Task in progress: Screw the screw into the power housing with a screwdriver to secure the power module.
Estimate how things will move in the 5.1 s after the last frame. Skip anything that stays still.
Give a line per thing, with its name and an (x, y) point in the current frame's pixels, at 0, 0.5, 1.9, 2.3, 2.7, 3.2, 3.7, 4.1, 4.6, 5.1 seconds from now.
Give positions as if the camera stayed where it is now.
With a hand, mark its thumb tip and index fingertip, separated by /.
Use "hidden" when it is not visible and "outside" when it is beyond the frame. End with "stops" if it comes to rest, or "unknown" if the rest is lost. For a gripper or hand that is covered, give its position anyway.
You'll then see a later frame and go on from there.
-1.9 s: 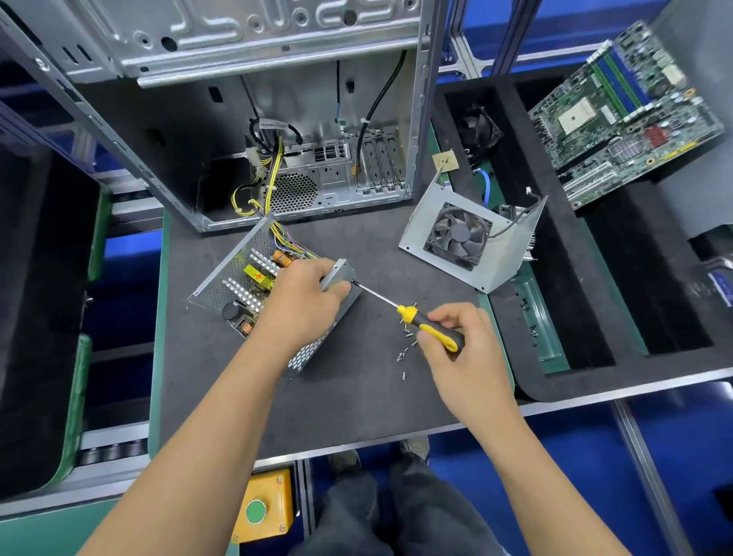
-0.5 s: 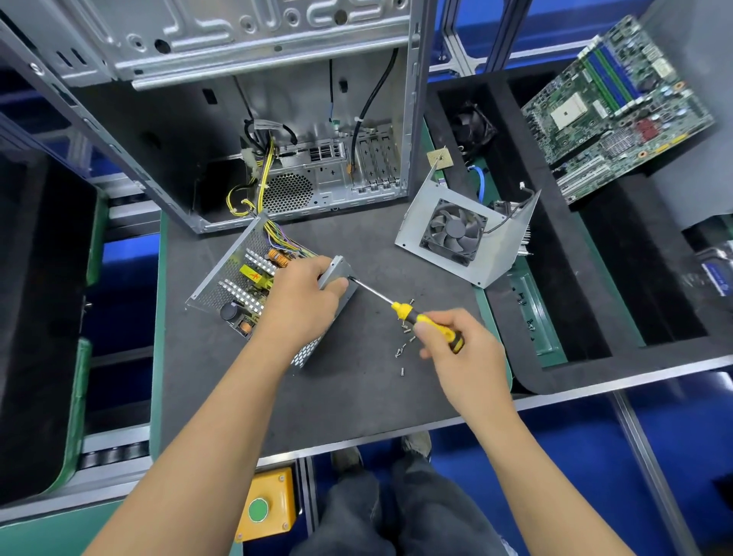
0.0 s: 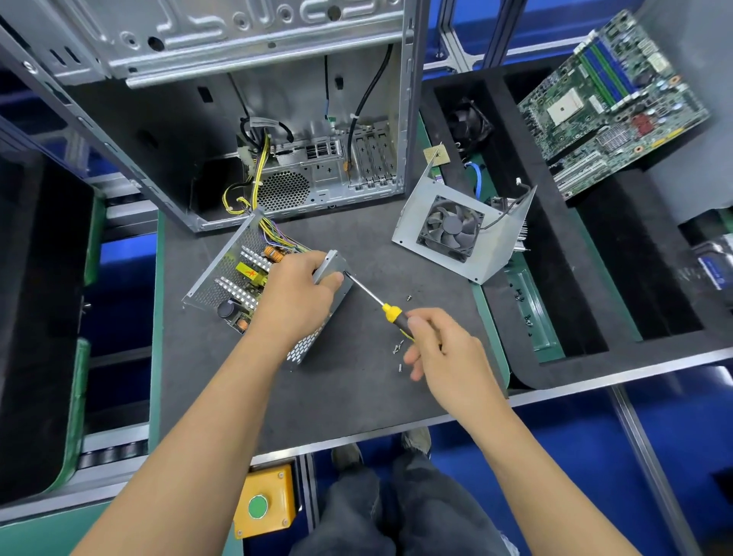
yellow and black screwdriver: (393, 313) (402, 310) (432, 319) (440, 288) (431, 288) (395, 329) (396, 326) (395, 328) (403, 321) (411, 340)
open power supply housing with circuit board: (263, 285) (265, 289) (277, 293) stops
small silver screw: hidden hidden hidden hidden (380, 334) (326, 291) (331, 292) (329, 296) (342, 280) (359, 306)
left hand: (335, 272)/(331, 286) (340, 278)/(340, 289) (329, 310)/(330, 283) (349, 325)/(348, 313) (365, 335)/(375, 331) (322, 293)/(336, 283) (323, 291)/(339, 283) (319, 297)/(336, 288) (320, 292)/(322, 282) (327, 323)/(330, 286)
right hand: (407, 322)/(400, 329) (407, 328)/(419, 318) (429, 344)/(444, 348) (383, 329)/(411, 328) (387, 324)/(405, 337) (409, 318)/(433, 365) (412, 311)/(427, 363) (403, 317)/(402, 342) (408, 328)/(415, 330) (416, 347)/(425, 343)

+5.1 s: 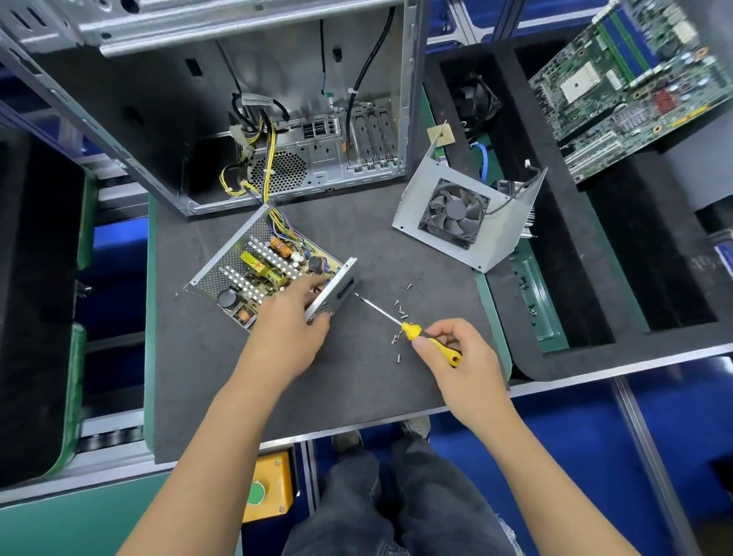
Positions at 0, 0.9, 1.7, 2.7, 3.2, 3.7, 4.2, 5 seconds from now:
yellow and black screwdriver: (410, 330) (391, 334) stops
small silver screw: (356, 295) (340, 302) stops
right hand: (415, 338)/(424, 334) (399, 336)/(398, 343) (399, 352)/(402, 336) (407, 342)/(407, 339) (395, 352)/(398, 338) (407, 337)/(396, 352) (394, 354)/(401, 338) (405, 344)/(402, 347)

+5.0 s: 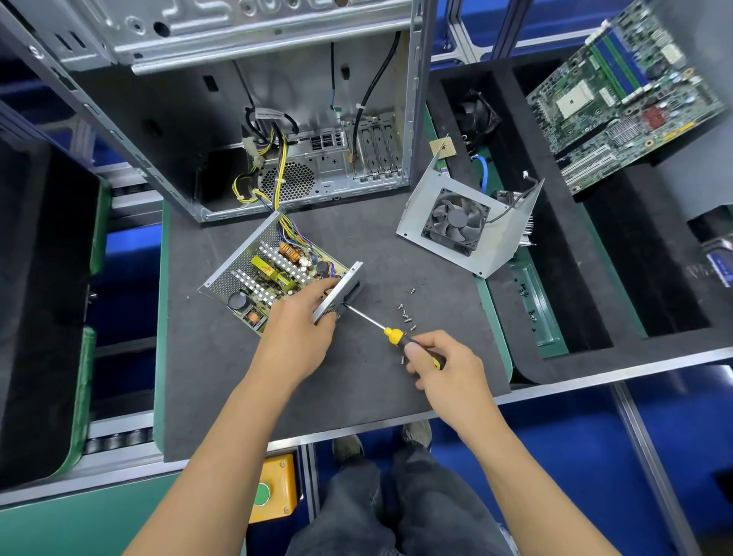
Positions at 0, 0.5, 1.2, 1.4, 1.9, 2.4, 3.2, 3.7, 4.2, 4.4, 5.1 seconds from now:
yellow and black screwdriver: (393, 335) (393, 334) (394, 333) (393, 335) (393, 335) (393, 335) (422, 299) (428, 263) (418, 271) (427, 278) (405, 282)
left hand: (329, 313)/(337, 277) (329, 313)/(336, 276) (329, 313)/(334, 276) (329, 314)/(335, 277) (329, 313)/(334, 276) (332, 313)/(338, 275) (387, 347)/(387, 337) (394, 340)/(392, 337) (377, 330)/(377, 330) (372, 331)/(373, 330) (372, 334)/(373, 332)
right hand: (410, 346)/(406, 348) (399, 347)/(408, 334) (398, 352)/(406, 336) (413, 332)/(405, 361) (400, 348)/(403, 341) (400, 344)/(406, 360) (418, 323)/(433, 325) (425, 288)/(436, 293) (418, 288)/(436, 294) (424, 296)/(440, 301) (405, 308)/(425, 313)

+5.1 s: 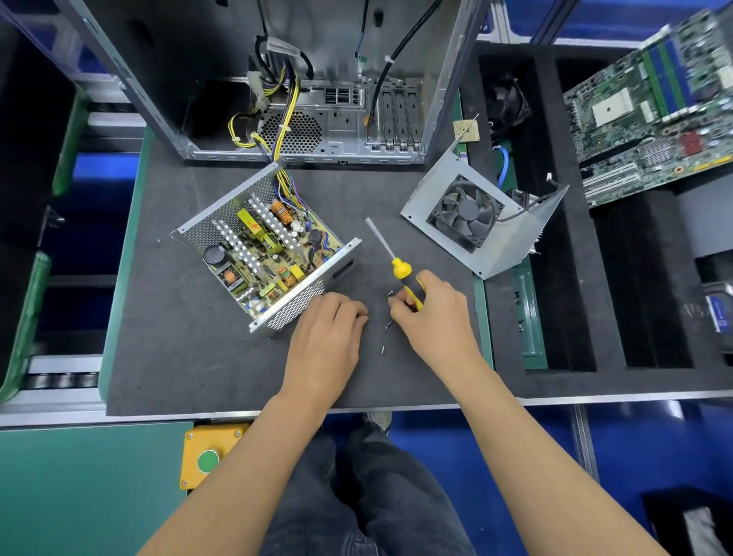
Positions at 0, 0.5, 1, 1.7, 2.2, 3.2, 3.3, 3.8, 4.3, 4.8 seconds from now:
yellow and black screwdriver: (401, 268) (453, 272) (465, 270) (466, 268) (430, 286) (395, 270) (393, 270) (441, 256) (463, 276) (441, 277)
left hand: (356, 316)/(357, 315) (348, 321)/(350, 315) (341, 322)/(344, 304) (347, 321)/(350, 306) (345, 324)/(346, 308) (352, 321)/(348, 304) (351, 323)/(348, 306) (350, 324)/(345, 311) (340, 333)/(342, 321) (342, 330)/(345, 318)
right hand: (395, 295)/(417, 305) (441, 288)/(449, 302) (445, 290)/(447, 297) (441, 293)/(442, 297) (427, 301)/(445, 310) (395, 290)/(409, 294) (395, 290)/(409, 295) (432, 274)/(443, 294) (442, 294)/(449, 304) (429, 298)/(445, 308)

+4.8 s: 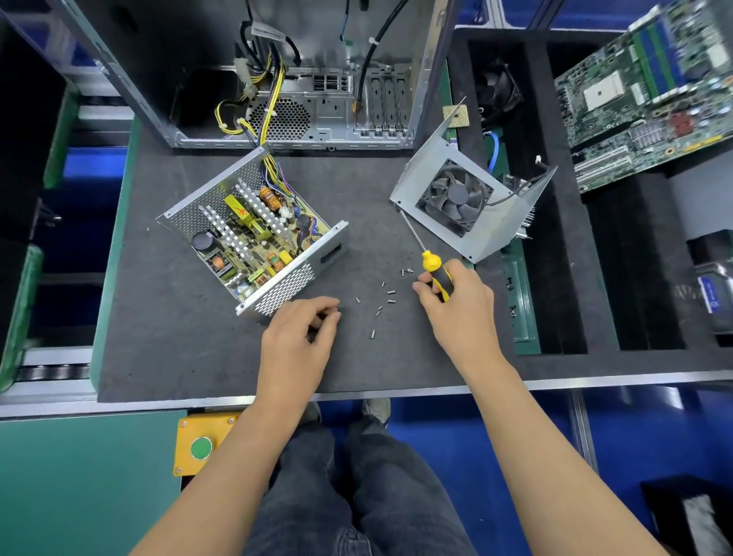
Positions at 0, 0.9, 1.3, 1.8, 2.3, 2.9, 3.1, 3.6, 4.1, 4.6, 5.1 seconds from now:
yellow and black screwdriver: (431, 261) (412, 257) (409, 279) (428, 276) (434, 267) (446, 261) (438, 260) (385, 266) (459, 254) (378, 289) (392, 282)
left hand: (331, 315)/(334, 303) (352, 275)/(357, 265) (332, 307)/(336, 297) (349, 300)/(350, 298) (353, 299)/(354, 297) (376, 310)/(376, 307) (373, 312)/(373, 312) (375, 311)/(368, 308) (353, 302)/(349, 302) (330, 330)/(340, 314) (317, 316)/(328, 303)
right hand: (419, 282)/(435, 292) (412, 272)/(432, 277) (390, 298)/(413, 300) (415, 289)/(440, 306) (418, 282)/(431, 297) (428, 278)/(437, 292) (422, 276)/(434, 291) (383, 282)/(399, 287) (430, 275)/(435, 280) (376, 304)/(385, 305) (403, 298)/(397, 290)

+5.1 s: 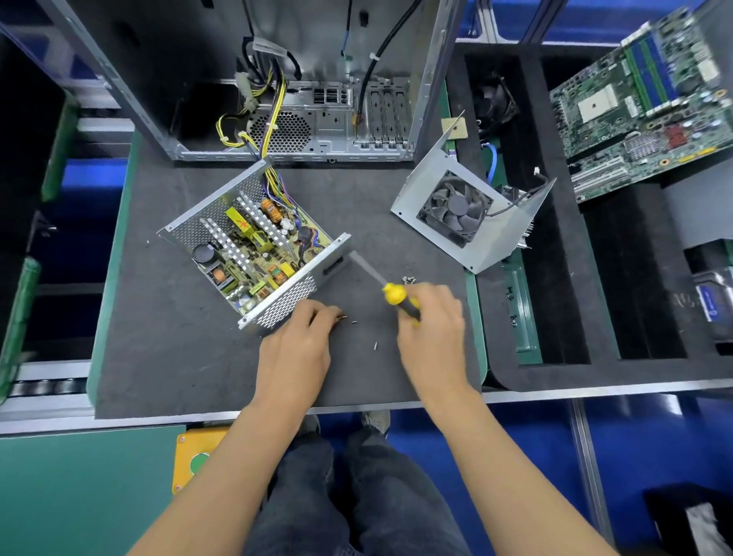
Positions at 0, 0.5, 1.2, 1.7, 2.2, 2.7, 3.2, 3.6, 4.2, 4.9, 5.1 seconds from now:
yellow and black screwdriver: (394, 293) (417, 253) (436, 249) (394, 263) (290, 316) (268, 304) (263, 293) (253, 293) (250, 295) (238, 262) (247, 266)
small silver screw: hidden hidden hidden hidden (204, 320) (182, 313) (171, 301) (168, 303) (170, 306) (178, 290) (182, 298)
left hand: (318, 328)/(330, 315) (318, 326)/(322, 318) (354, 325)/(362, 310) (281, 329)/(288, 321) (188, 320)/(186, 320) (176, 318)/(190, 316) (167, 309)/(182, 305) (168, 310)/(183, 304) (171, 315)/(187, 305) (186, 301)/(178, 288) (192, 307)/(185, 294)
right hand: (404, 309)/(398, 302) (405, 268)/(419, 281) (377, 301)/(399, 289) (355, 289)/(373, 318) (297, 320)/(294, 320) (275, 303)/(270, 305) (269, 288)/(265, 295) (260, 280)/(253, 296) (255, 290)/(267, 274) (260, 236)/(285, 231) (267, 238)/(291, 237)

